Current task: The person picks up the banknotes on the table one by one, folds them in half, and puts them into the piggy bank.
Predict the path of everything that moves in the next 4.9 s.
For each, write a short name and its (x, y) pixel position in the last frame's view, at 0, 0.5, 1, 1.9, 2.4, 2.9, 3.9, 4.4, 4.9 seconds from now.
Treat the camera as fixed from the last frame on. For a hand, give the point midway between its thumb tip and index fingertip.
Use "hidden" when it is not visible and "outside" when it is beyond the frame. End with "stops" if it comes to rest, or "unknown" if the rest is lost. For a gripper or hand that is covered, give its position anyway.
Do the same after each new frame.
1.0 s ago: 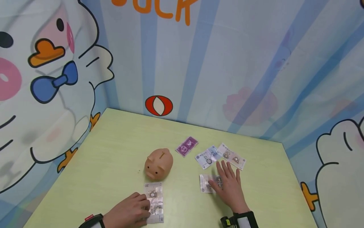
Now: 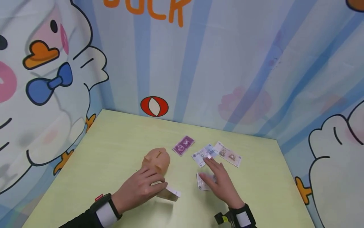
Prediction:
pale pink 20 play banknote: (168, 193) (181, 176) (180, 162) (184, 164) (187, 158) (183, 152) (183, 162) (189, 152) (194, 147)
left hand: (165, 182) (175, 166) (172, 154) (177, 161) (179, 150) (177, 149) (179, 157) (177, 148) (174, 146)
right hand: (200, 163) (191, 164) (192, 162) (195, 154) (197, 151) (195, 152) (190, 149) (199, 142) (209, 139)

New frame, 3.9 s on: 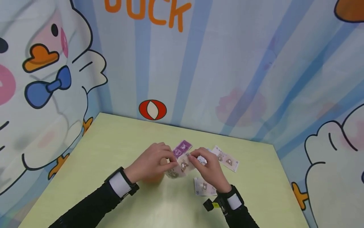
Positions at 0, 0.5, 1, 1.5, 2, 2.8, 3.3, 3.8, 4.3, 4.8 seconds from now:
pale pink 20 play banknote: (181, 167) (186, 157) (192, 152) (189, 153) (187, 153) (189, 150) (187, 144) (188, 145) (187, 146) (188, 150)
left hand: (177, 161) (175, 153) (172, 151) (172, 150) (170, 149) (179, 152) (187, 151) (190, 152) (191, 154) (188, 148)
right hand: (188, 154) (197, 147) (207, 144) (206, 148) (203, 149) (196, 148) (192, 147) (194, 148) stops

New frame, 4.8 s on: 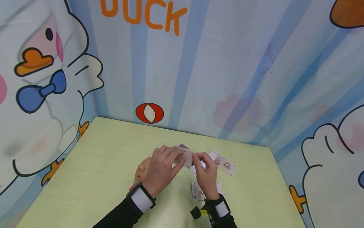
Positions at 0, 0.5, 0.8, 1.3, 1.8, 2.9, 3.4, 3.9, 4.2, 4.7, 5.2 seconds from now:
left hand: (184, 154) (186, 151) (183, 151) (182, 149) (179, 148) (176, 155) (176, 157) (180, 158) (183, 157) (183, 157) (186, 159)

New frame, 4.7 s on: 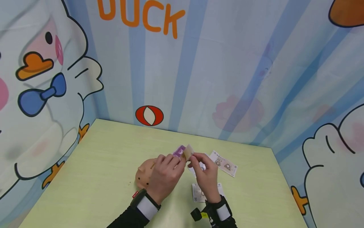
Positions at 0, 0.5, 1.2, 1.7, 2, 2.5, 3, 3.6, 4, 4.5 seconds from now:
pale pink 20 play banknote: (188, 153) (188, 154) (190, 155) (186, 160) (184, 161) (185, 160) (187, 160) stops
left hand: (183, 159) (186, 161) (185, 150) (187, 150) (187, 151) (184, 153) (184, 159) stops

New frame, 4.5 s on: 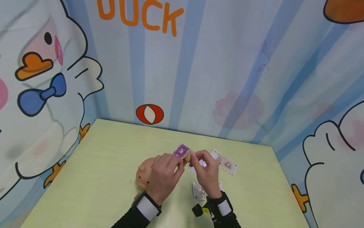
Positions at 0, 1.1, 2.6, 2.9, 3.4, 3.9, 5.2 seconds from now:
left hand: (181, 159) (185, 160) (186, 157) (187, 153) (189, 153) (187, 154) (184, 159)

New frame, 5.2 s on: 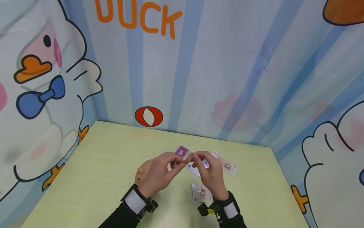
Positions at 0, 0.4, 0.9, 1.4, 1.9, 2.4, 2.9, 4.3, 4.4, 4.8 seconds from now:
pale pink 20 play banknote: (188, 158) (187, 159) (178, 156) (165, 154) (159, 156) (157, 160) (154, 161) hidden hidden hidden
left hand: (183, 161) (181, 162) (161, 152) (150, 164) (152, 167) stops
right hand: (191, 153) (187, 157) (181, 152) (168, 151) (161, 153) (158, 156) (155, 158) (155, 161) stops

